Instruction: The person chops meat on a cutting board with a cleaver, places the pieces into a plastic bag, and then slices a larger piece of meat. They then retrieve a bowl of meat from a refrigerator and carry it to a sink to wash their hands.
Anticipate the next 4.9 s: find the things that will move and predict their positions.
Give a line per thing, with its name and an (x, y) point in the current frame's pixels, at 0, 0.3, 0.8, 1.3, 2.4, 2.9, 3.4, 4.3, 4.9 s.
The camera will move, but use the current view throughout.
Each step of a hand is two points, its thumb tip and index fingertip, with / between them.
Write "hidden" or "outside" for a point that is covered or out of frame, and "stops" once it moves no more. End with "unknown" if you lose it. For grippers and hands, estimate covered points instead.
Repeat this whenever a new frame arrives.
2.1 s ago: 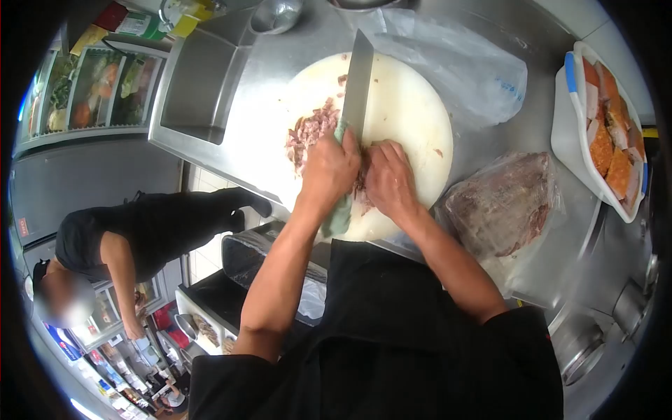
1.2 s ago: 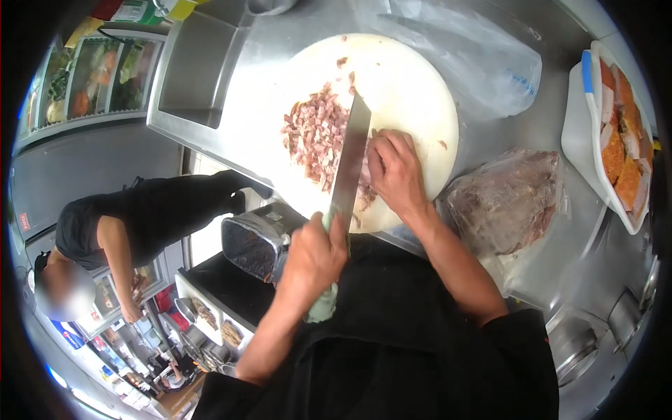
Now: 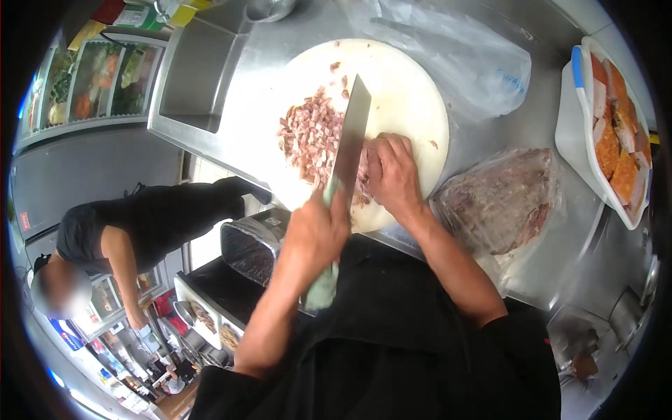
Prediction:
cleaver with green cloth on handle: (349, 145) (360, 104) (358, 150) (357, 161) (260, 180) (251, 198) (257, 197) (361, 172) (372, 99)
left hand: (340, 193)/(331, 208) (359, 142)/(350, 154) (355, 194)/(347, 204) (353, 202)/(345, 209) (252, 216)/(267, 228) (243, 230)/(258, 237) (248, 233)/(260, 241) (352, 223)/(338, 228) (356, 138)/(345, 152)
right hand: (377, 151)/(373, 142) (379, 156)/(371, 146) (378, 152)/(375, 145) (382, 154)/(376, 147) (344, 216)/(343, 208) (369, 214)/(366, 193) (373, 183)/(380, 144) (380, 165)/(380, 153) (387, 164)/(386, 151)

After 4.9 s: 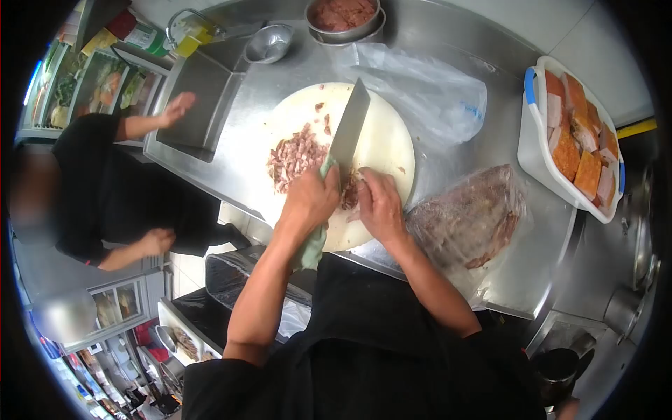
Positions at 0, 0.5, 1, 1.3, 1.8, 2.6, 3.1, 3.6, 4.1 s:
cleaver with green cloth on handle: (348, 131) (349, 153) (344, 184) (354, 125) (357, 122) (354, 165) (356, 139) (356, 143) (270, 164)
left hand: (334, 162)/(325, 176) (343, 194)/(336, 201) (337, 223)/(327, 231) (349, 155)/(339, 166) (349, 157)/(340, 172) (347, 201)/(341, 220) (349, 172)/(342, 182) (350, 173)/(345, 183) (265, 205)/(265, 219)
right hand: (362, 187)/(361, 176) (359, 194)/(356, 182) (365, 192)/(362, 187) (367, 194)/(364, 188) (371, 199)/(366, 192) (373, 216)/(370, 208) (376, 212)/(370, 209) (372, 209)/(369, 205) (430, 98)/(430, 87)

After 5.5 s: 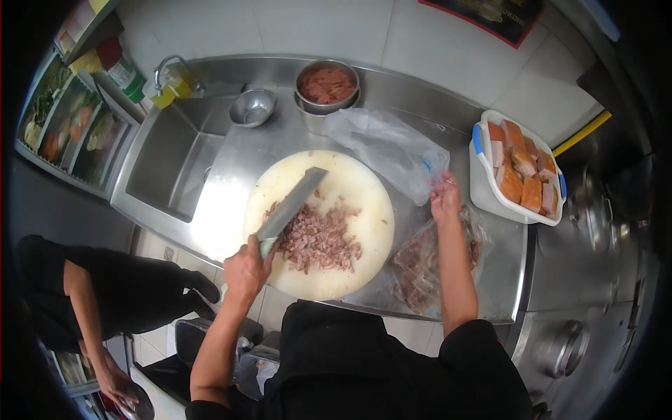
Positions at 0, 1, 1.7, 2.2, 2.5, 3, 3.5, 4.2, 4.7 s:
cleaver with green cloth on handle: (287, 210) (333, 202) (333, 202) (333, 202) (333, 202) (333, 202) (306, 217) (246, 310) (301, 289)
pile of chopped meat: (318, 238) (318, 238) (318, 238) (318, 238) (318, 238) (318, 238) (318, 238) (291, 232) (292, 229)
left hand: (272, 245)/(254, 246) (332, 137)/(332, 138) (349, 118)/(342, 129) (389, 148)/(389, 143) (359, 161)/(353, 149) (345, 170)/(330, 166) (280, 256)/(272, 227) (221, 324)/(222, 330) (287, 298)/(287, 309)
right hand: (437, 180)/(443, 169) (452, 174)/(444, 170) (446, 163)/(435, 158) (403, 169)/(401, 154) (402, 178)/(412, 142) (383, 172)/(385, 164) (374, 196)/(376, 191) (299, 269)/(315, 218) (301, 256)/(311, 230)

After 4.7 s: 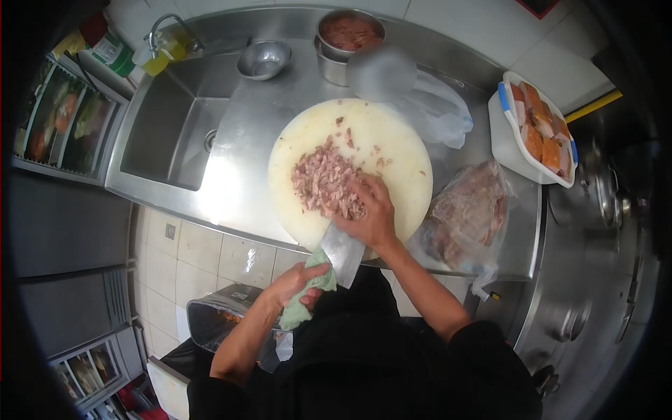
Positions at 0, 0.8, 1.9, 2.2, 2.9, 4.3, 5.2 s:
cleaver with green cloth on handle: (342, 250) (413, 148) (317, 181) (288, 170) (301, 233) (412, 125) (328, 199)
pile of chopped meat: (329, 183) (352, 148) (340, 180) (326, 187) (333, 179) (395, 92) (409, 105)
left hand: (329, 262)/(329, 274) (404, 159)/(407, 173) (303, 242)/(290, 237) (278, 224)/(265, 216) (299, 265)/(301, 278) (407, 146)/(406, 152) (306, 253)/(298, 241)
right hand: (340, 213)/(351, 182) (410, 104)/(419, 82) (350, 118)/(345, 100) (339, 165)/(329, 154) (309, 209)/(327, 167) (396, 87)/(400, 77) (369, 142)/(369, 122)

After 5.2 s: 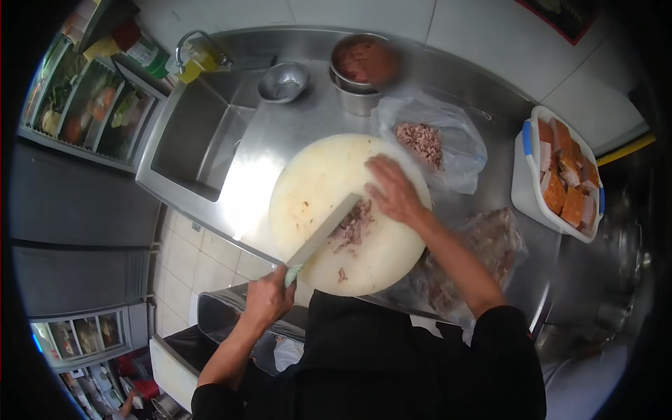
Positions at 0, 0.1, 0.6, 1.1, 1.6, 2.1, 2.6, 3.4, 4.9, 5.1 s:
cleaver with green cloth on handle: (320, 235) (303, 228) (282, 252) (318, 274) (387, 199) (351, 192) (336, 221) (324, 247) stops
long strip of meat: hidden hidden hidden hidden hidden hidden hidden (482, 269) (514, 311) (537, 324)
left hand: (291, 282)/(285, 270) (279, 280)/(271, 266) (266, 290)/(264, 295) (311, 301)/(310, 313) (375, 230)/(373, 240) (338, 239)/(337, 249) (315, 252)/(313, 260) (306, 276)/(305, 284) (304, 280)/(303, 287) (307, 281)/(303, 290)
right hand: (367, 183)/(371, 162) (345, 204)/(349, 178) (337, 280)/(356, 222) (315, 241)/(327, 227) (396, 137)/(401, 131) (412, 126)/(415, 123) (488, 280)/(498, 271) (447, 289)/(472, 284) (519, 327)/(511, 315) (531, 350)/(536, 323)

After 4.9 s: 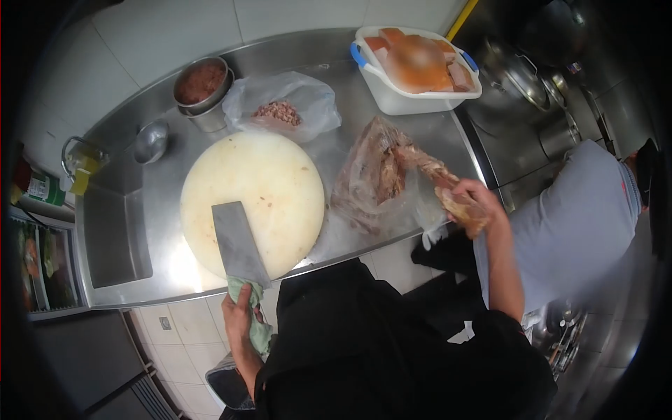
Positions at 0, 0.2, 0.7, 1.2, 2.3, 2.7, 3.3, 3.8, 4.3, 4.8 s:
cleaver with green cloth on handle: (239, 248) (239, 247) (207, 277) (222, 269) (218, 266) (218, 266) (212, 235) (228, 241) (227, 222) (213, 202)
long strip of meat: (441, 181) (461, 165) (276, 196) (265, 195) (242, 192) (239, 204) (261, 199) (264, 193) stops
left hand: (245, 281)/(251, 290) (247, 280)/(251, 291) (224, 310)/(233, 314) (242, 307)/(240, 316) (231, 299)/(235, 304) (232, 300)/(237, 306) (230, 283)/(226, 291) (242, 287)/(236, 297) (238, 264)/(231, 272) (224, 247)/(221, 257)
right hand: (457, 188)/(443, 186) (476, 187)/(461, 167) (297, 196)/(279, 186) (242, 222)/(236, 211) (255, 195)/(249, 180) (258, 204)/(244, 186) (241, 231)/(235, 219) (240, 229)/(234, 217) (239, 232)/(234, 218) (242, 223)/(235, 210)

